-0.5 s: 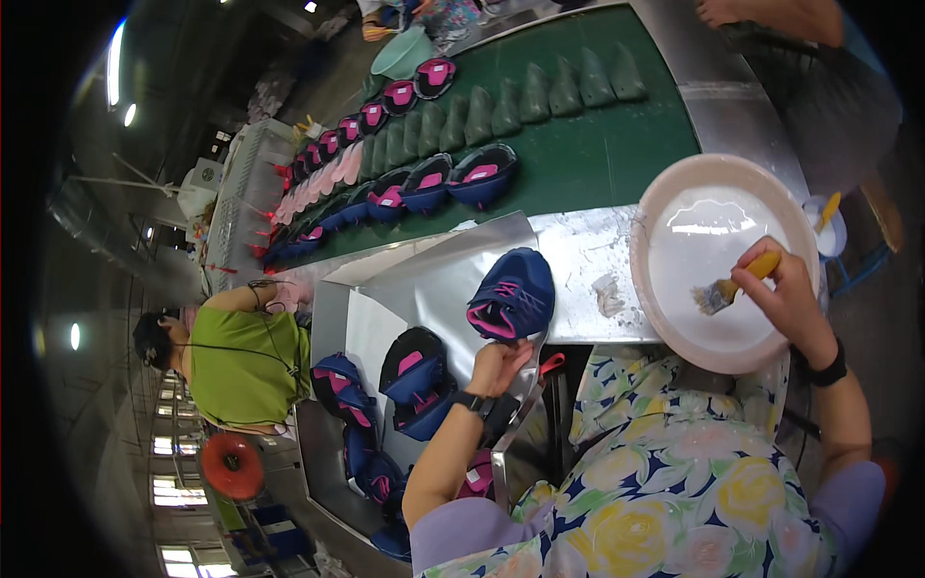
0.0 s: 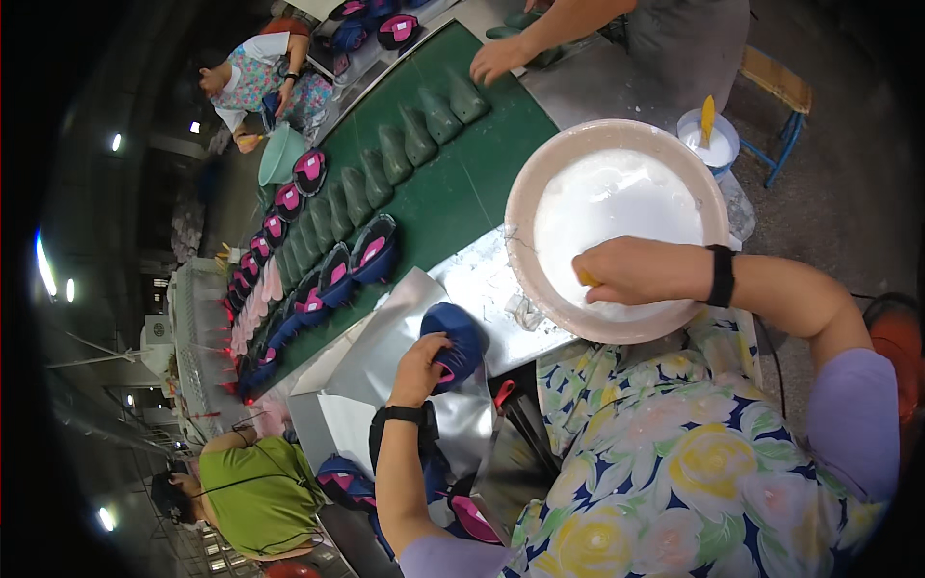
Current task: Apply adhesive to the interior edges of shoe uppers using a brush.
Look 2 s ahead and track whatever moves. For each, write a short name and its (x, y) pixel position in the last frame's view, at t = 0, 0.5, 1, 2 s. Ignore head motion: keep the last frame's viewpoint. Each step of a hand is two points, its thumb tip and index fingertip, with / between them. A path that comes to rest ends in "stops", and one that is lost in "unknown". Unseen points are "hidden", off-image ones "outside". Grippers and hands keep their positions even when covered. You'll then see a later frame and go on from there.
yellow-handled glue brush: (587, 275) (549, 174) (575, 200) (560, 216)
navy shoe upper with pink tongue: (452, 344) (478, 292) (464, 255) (513, 308)
left hand: (435, 366)/(446, 339) (443, 285)/(430, 242) (437, 260)/(393, 239) (492, 297)/(465, 254)
right hand: (593, 293)/(594, 277) (549, 192)/(557, 166) (557, 190)/(584, 188) (547, 247)/(558, 219)

